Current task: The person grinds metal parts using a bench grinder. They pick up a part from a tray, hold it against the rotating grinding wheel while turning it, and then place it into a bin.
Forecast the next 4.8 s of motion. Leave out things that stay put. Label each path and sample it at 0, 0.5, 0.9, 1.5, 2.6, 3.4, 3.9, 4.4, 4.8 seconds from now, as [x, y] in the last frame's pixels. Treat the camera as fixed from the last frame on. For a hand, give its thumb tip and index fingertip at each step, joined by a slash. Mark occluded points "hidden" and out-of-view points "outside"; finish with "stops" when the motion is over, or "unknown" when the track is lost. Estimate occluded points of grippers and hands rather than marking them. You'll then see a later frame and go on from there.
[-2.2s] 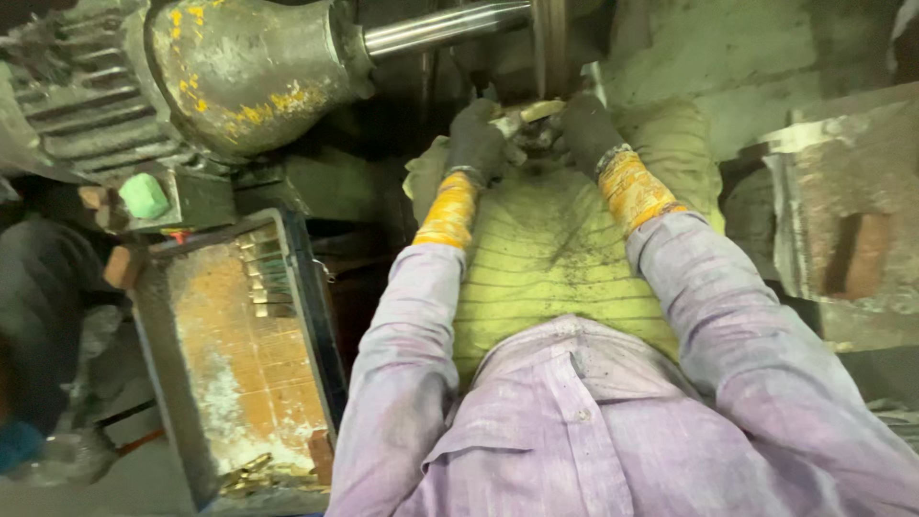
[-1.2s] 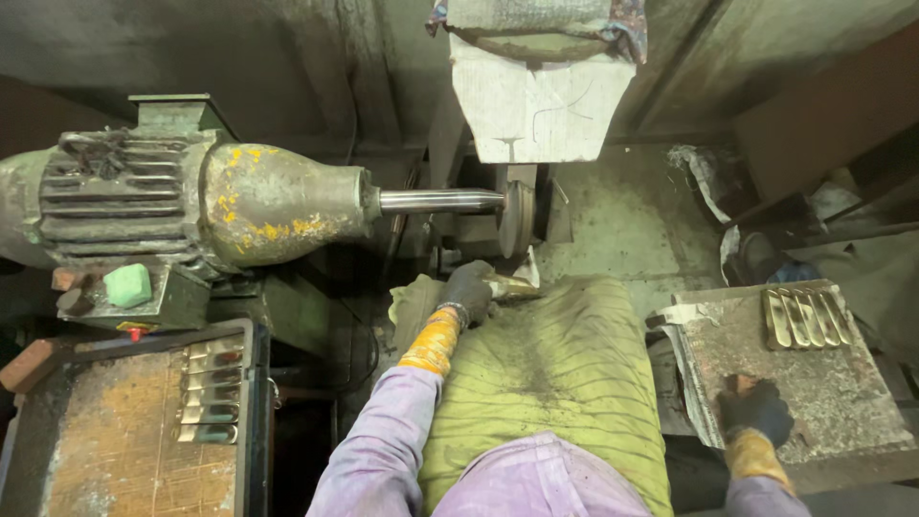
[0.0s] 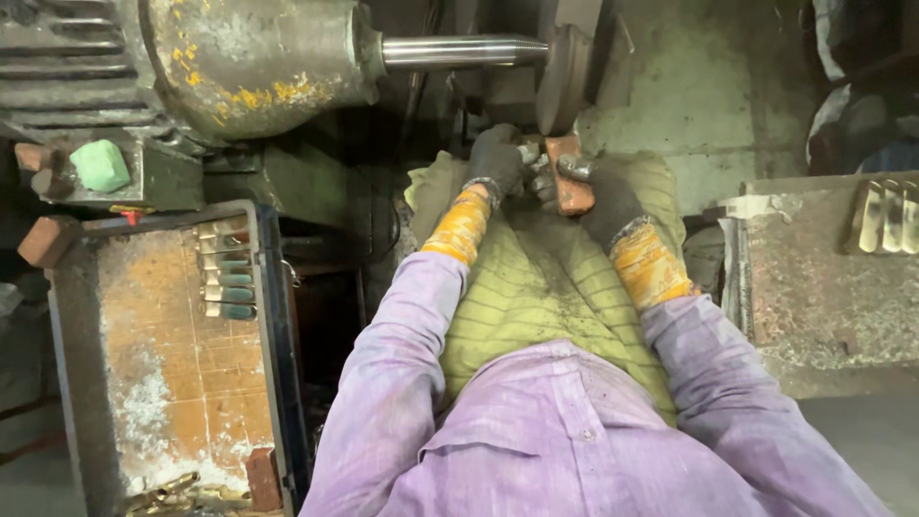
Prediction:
brass lever handle: [530, 151] [534, 149] [559, 146] [548, 151] [563, 224] [570, 181] [579, 169] [568, 152] [560, 152]
reddish-brown polishing compound bar: [569, 174] [575, 161] [731, 172] [830, 286] [806, 305] stops
left hand: [532, 147]/[526, 137] [530, 149]/[525, 139] [521, 145]/[539, 132] [526, 163]/[526, 151] [489, 175]/[468, 137] [500, 143]/[496, 123] [538, 138]/[547, 147] [522, 132]/[523, 148] [519, 127]/[514, 155]
right hand: [570, 158]/[558, 154] [575, 150]/[572, 146] [722, 168]/[710, 151] [775, 277]/[819, 279] [549, 264]/[544, 245] [561, 223]/[572, 210] [577, 196]/[594, 170] [568, 166]/[592, 149] [563, 163]/[585, 143]

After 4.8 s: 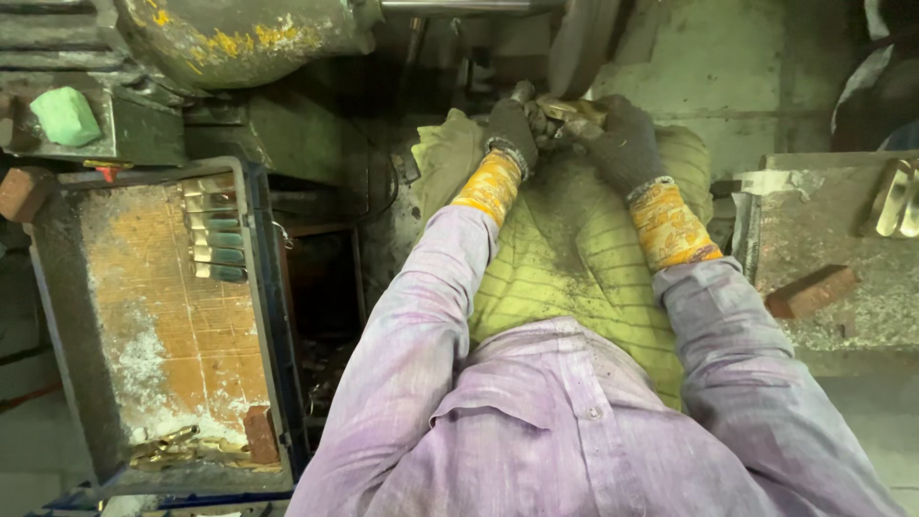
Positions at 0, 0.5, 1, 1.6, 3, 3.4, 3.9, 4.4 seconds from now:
left hand: [528, 84]/[521, 114] [514, 87]/[511, 114] [532, 89]/[537, 102] [519, 90]/[530, 110] [524, 84]/[523, 92] [533, 99]/[530, 79] [537, 103]/[530, 78] [537, 104]/[523, 58]
right hand: [573, 123]/[598, 103] [555, 123]/[575, 108] [567, 118]/[597, 106] [548, 122]/[582, 112] [541, 114]/[561, 110] [557, 113]/[574, 111] [568, 119]/[589, 114] [565, 119]/[586, 115]

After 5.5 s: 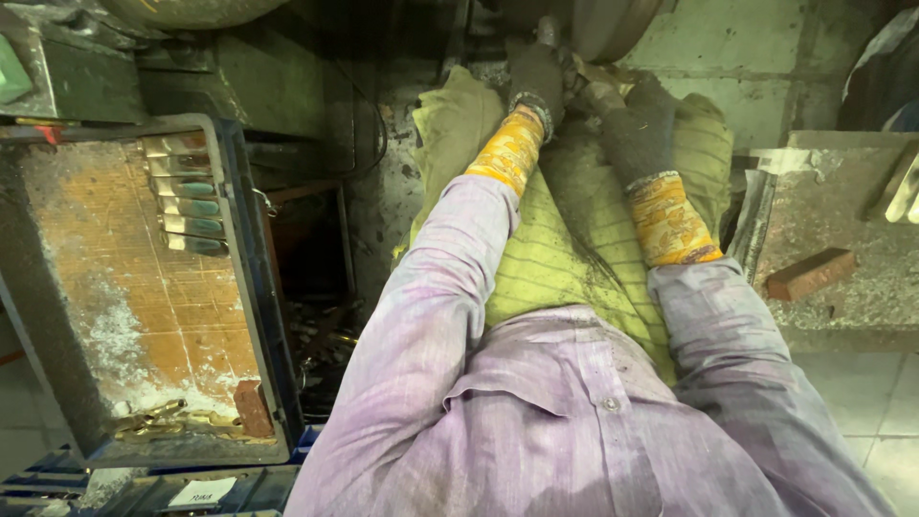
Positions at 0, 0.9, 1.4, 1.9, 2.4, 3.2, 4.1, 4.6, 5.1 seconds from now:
brass lever handle: [599, 76] [595, 77] [595, 78] [590, 69] [615, 130] [610, 136] [617, 78] [599, 70] [597, 70]
left hand: [544, 24]/[561, 50] [540, 20]/[558, 49] [541, 25]/[556, 55] [542, 16]/[548, 53] [596, 55]/[617, 42] [588, 77]/[607, 48] [559, 30]/[562, 67] [555, 44]/[566, 58] [552, 43]/[558, 59]
right hand: [592, 86]/[614, 76] [593, 85]/[608, 91] [591, 82]/[604, 86] [595, 93]/[606, 81] [570, 195]/[617, 163] [569, 201]/[612, 174] [611, 105]/[637, 83] [595, 90]/[630, 83] [593, 82]/[616, 77]

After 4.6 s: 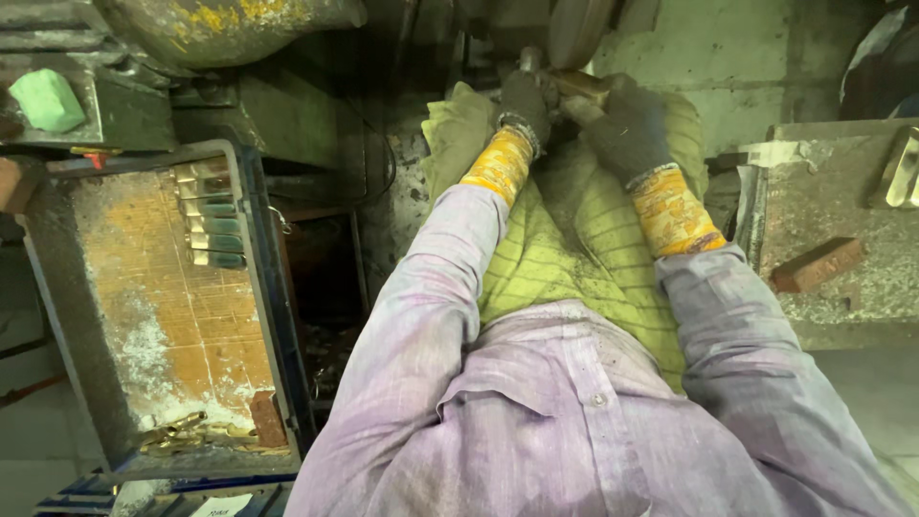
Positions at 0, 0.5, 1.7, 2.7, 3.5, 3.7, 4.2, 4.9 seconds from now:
brass lever handle: [577, 83] [575, 83] [578, 82] [580, 84] [578, 83] [574, 85] [569, 98] [580, 128]
left hand: [536, 61]/[547, 74] [533, 61]/[541, 75] [553, 79]/[539, 71] [544, 68]/[538, 61] [531, 54]/[547, 74] [519, 52]/[541, 65] [528, 46]/[555, 51] [562, 70]/[567, 49]
right hand: [569, 105]/[604, 95] [565, 98]/[589, 91] [565, 99]/[602, 91] [562, 103]/[588, 109] [566, 93]/[588, 104] [563, 93]/[589, 107] [553, 138]/[570, 150] [555, 197]/[594, 142]

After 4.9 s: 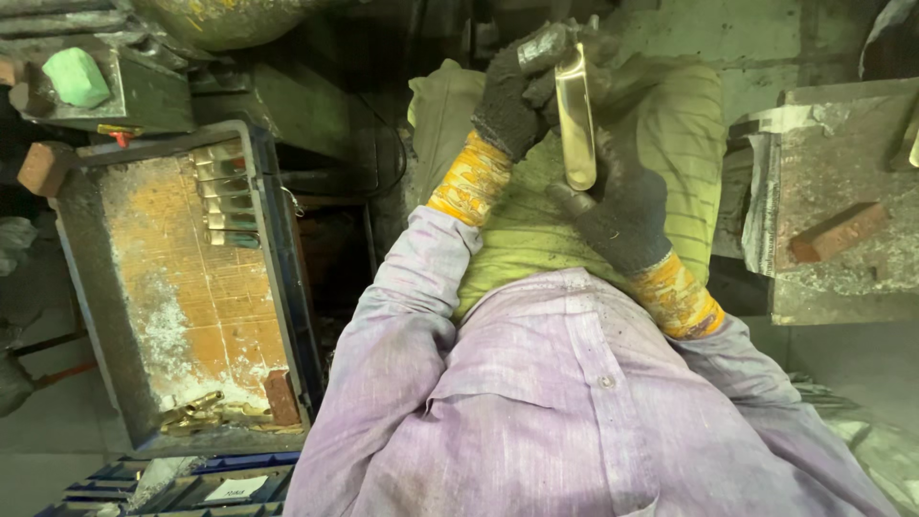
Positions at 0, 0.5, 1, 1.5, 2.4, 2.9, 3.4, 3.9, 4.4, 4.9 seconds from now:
brass lever handle: [576, 118] [591, 126] [597, 128] [588, 110] [577, 83] [576, 79] stops
left hand: [556, 59]/[560, 37] [559, 54]/[575, 37] [494, 80]/[485, 61] [555, 44]/[566, 62] [563, 46]/[554, 59] [559, 38]/[555, 48] [557, 40]/[551, 55] [549, 35]/[563, 55] [527, 32]/[551, 54] [518, 22]/[543, 35]
right hand: [553, 190]/[590, 132] [566, 174]/[592, 129] [579, 179]/[621, 175] [568, 147]/[582, 120] [548, 94]/[564, 95] [544, 101]/[555, 97] [547, 97]/[572, 71] [551, 90]/[567, 79] [551, 80]/[563, 75] [551, 80]/[554, 68]

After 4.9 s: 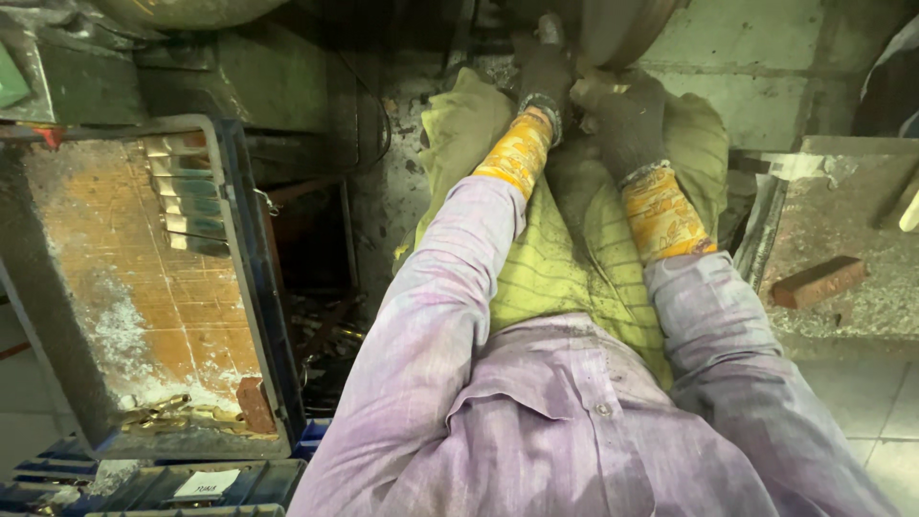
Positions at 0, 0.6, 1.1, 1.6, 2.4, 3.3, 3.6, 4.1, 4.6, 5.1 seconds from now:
brass lever handle: [603, 80] [596, 72] [609, 106] [624, 145] [607, 163] [612, 162] [618, 155] [596, 78] stops
left hand: [546, 16]/[567, 33] [545, 16]/[539, 24] [528, 49]/[565, 74] [534, 119]/[548, 100] [575, 55]/[607, 56] [594, 75]/[621, 73] [579, 77]/[599, 77] [555, 41]/[554, 59] [561, 43]/[567, 65] [553, 57]/[568, 58]
right hand: [581, 86]/[585, 72] [579, 85]/[585, 92] [608, 162]/[624, 125] [619, 178]/[681, 111] [558, 235]/[608, 193] [564, 231]/[612, 191] [602, 191]/[637, 177] [605, 98]/[624, 83] [608, 94]/[625, 82] [611, 98]/[631, 94]

